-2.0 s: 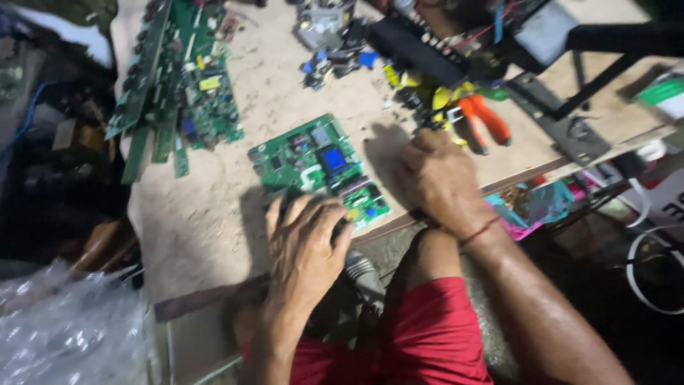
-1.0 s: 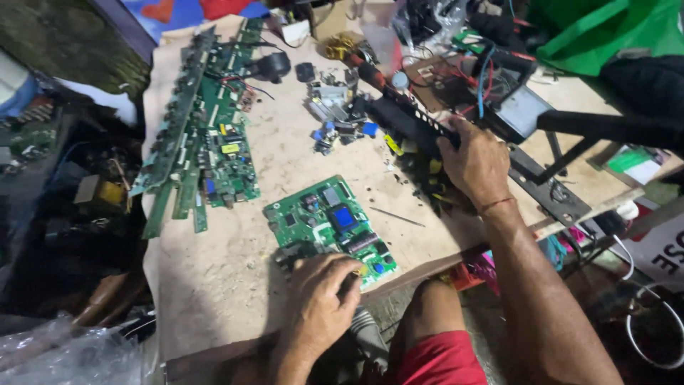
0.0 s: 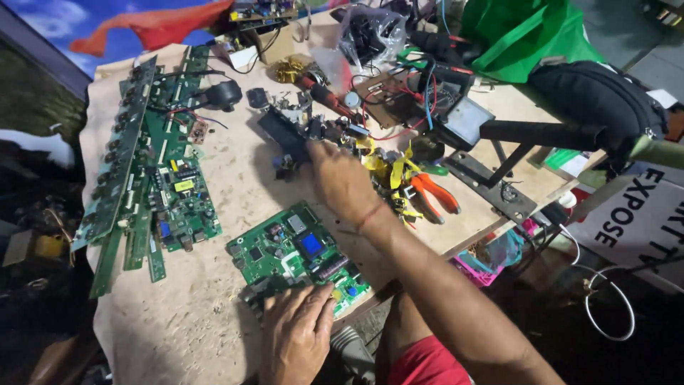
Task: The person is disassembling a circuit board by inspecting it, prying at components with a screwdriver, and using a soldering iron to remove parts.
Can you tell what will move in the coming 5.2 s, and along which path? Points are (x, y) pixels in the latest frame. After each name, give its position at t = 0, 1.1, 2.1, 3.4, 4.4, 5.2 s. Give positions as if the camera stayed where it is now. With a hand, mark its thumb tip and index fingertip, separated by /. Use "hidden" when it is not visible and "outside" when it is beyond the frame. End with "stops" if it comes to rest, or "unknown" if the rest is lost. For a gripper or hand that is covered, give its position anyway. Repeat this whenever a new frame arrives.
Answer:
long black plastic panel with holes: (291, 134) (301, 147) stops
orange-handled pliers: (423, 185) (411, 177) (388, 353) (375, 337) (378, 333) (373, 331)
right hand: (315, 162)/(312, 152) (404, 193)/(411, 178) (414, 369)/(389, 359) (391, 346)/(372, 347) (386, 360)/(377, 340) (391, 335)/(375, 344)

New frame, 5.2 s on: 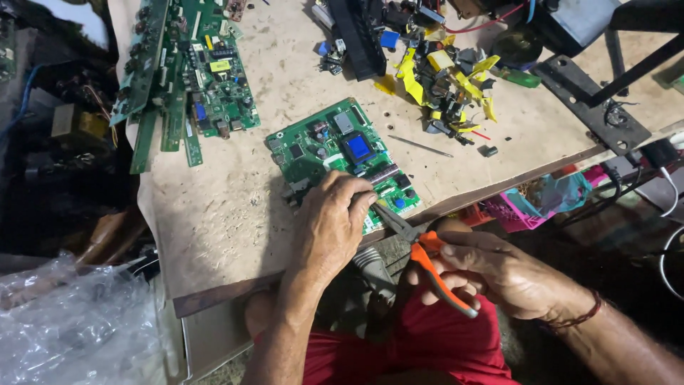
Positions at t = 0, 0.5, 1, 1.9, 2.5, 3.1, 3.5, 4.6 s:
orange-handled pliers: (422, 246) (421, 242) (420, 242) (512, 129) (512, 130) (519, 116) stops
small copper coil: hidden hidden hidden (350, 193) (289, 106) (361, 94) hidden hidden
left hand: (372, 195)/(370, 192) (371, 198)/(367, 194) (371, 202)/(366, 200) (357, 204)/(343, 177) (306, 101)/(307, 90) (377, 101)/(377, 91) (388, 108)/(392, 101) (295, 65)/(312, 71)
right hand: (443, 252)/(420, 260) (442, 243)/(419, 269) (420, 270)/(412, 221) (521, 148)/(514, 107) (518, 145)/(519, 111) (521, 134)/(536, 100) (520, 134)/(533, 99) (521, 132)/(529, 104)

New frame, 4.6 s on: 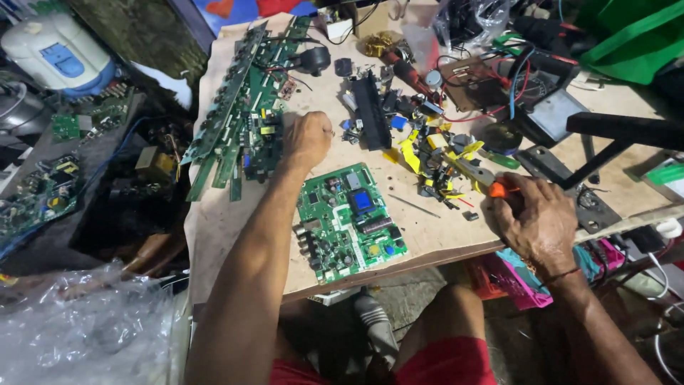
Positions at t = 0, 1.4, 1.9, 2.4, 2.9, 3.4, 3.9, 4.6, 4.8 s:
green circuit board with blue transformer: (348, 222) (348, 222) (348, 222) (342, 226) (336, 251) (357, 162) (333, 163) (334, 175) (326, 178)
left hand: (321, 134)/(333, 139) (331, 295)/(318, 239) (329, 287)/(314, 235) (316, 290)/(295, 236) (279, 274)/(288, 258) (309, 232)/(305, 215) (266, 185)/(267, 188) (251, 195)/(267, 185) (274, 196)/(269, 185)
right hand: (494, 201)/(503, 180) (502, 196)/(512, 177) (497, 193)/(513, 172) (440, 265)/(420, 274) (390, 276)/(379, 271) (378, 242)/(374, 216) (371, 201)/(367, 192) (377, 196)/(382, 195) (378, 198)/(382, 196)

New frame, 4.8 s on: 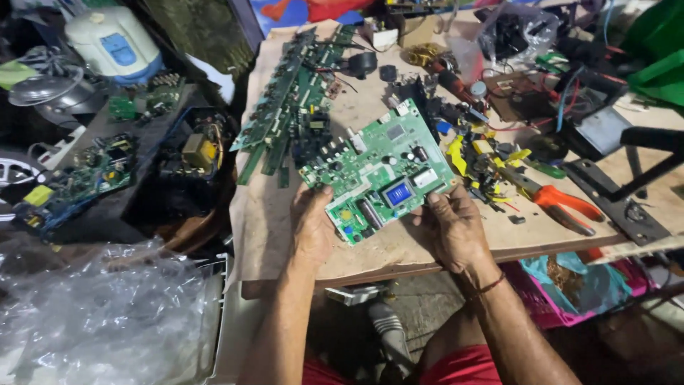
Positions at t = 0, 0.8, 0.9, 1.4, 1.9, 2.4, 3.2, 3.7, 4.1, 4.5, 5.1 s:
green circuit board with blue transformer: (376, 173) (383, 172) (384, 172) (383, 177) (385, 170) (383, 170) (387, 177) (408, 170) (400, 167) (394, 163) (383, 170)
left hand: (333, 184)/(327, 174) (317, 201)/(320, 178) (324, 197)/(326, 175) (334, 196)/(329, 187) (347, 200)/(339, 187) (351, 205)/(340, 190) (350, 195)/(322, 186) (395, 229)/(350, 161) (391, 229)/(373, 194) (390, 226)/(359, 188) (357, 200)/(312, 173)
right hand: (431, 195)/(434, 193) (431, 194)/(434, 194) (429, 193)/(431, 193) (435, 196)/(434, 196) (434, 192)/(433, 191) (435, 194)/(434, 192) (444, 194)/(444, 192) (447, 195)/(453, 192) (441, 196)/(447, 190) (452, 202)/(453, 197) (437, 191)/(438, 190)

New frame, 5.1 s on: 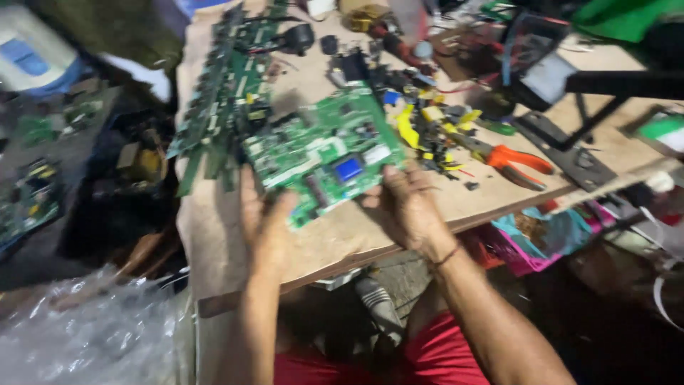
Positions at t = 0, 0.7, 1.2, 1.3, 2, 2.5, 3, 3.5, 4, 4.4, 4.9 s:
green circuit board with blue transformer: (324, 155) (284, 196) (287, 189) (286, 186) (300, 182) (309, 192) (305, 190) (290, 180) (301, 192) (289, 186) (270, 187)
thin metal screwdriver shaft: hidden hidden (352, 226) (345, 230) (339, 256) (336, 264) (338, 259) (328, 240) (329, 246) (325, 234) (316, 243)
left hand: (300, 193)/(249, 171) (261, 214)/(266, 202) (277, 220)/(287, 210) (274, 225)/(292, 210) (275, 251)/(274, 250) (281, 251)/(268, 253) (283, 251)/(269, 223) (278, 217)/(271, 210) (294, 217)/(288, 221) (277, 208)/(282, 207) (287, 233)/(284, 240)
right hand: (381, 170)/(382, 169) (414, 181)/(400, 168) (399, 230)/(370, 220) (391, 238)/(370, 229) (370, 258)/(360, 253) (370, 263)/(344, 255) (347, 264)/(344, 266) (336, 248)/(354, 261) (330, 248)/(349, 266) (345, 257)/(346, 248) (330, 257)/(340, 261)

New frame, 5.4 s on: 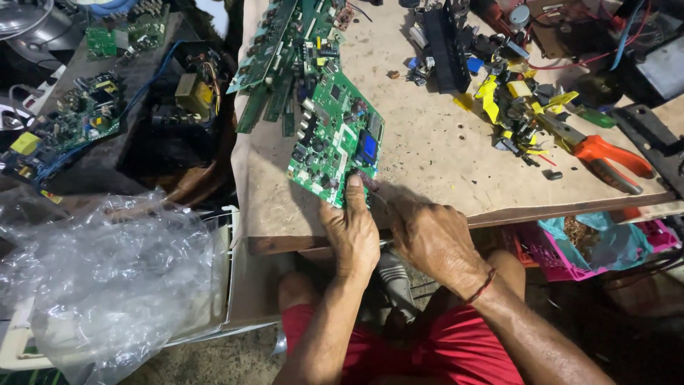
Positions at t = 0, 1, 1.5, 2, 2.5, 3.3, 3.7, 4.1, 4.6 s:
green circuit board with blue transformer: (337, 139) (327, 146) (325, 154) (323, 153) (318, 148) (322, 148) (320, 145) (320, 142) (316, 150)
left hand: (356, 175)/(346, 165) (330, 175)/(349, 180) (330, 179)/(333, 181) (332, 177)/(337, 176) (329, 193)/(323, 188) (336, 179)/(329, 174) (336, 193)/(324, 185) (337, 201)/(327, 192) (334, 180)/(337, 180)
right hand: (384, 219)/(394, 220) (379, 218)/(388, 222) (395, 225)/(401, 217) (394, 217)/(400, 213) (388, 220)/(391, 214) (401, 222)/(401, 217) (402, 230)/(403, 223) (400, 229)/(404, 220) (385, 223)/(390, 222)

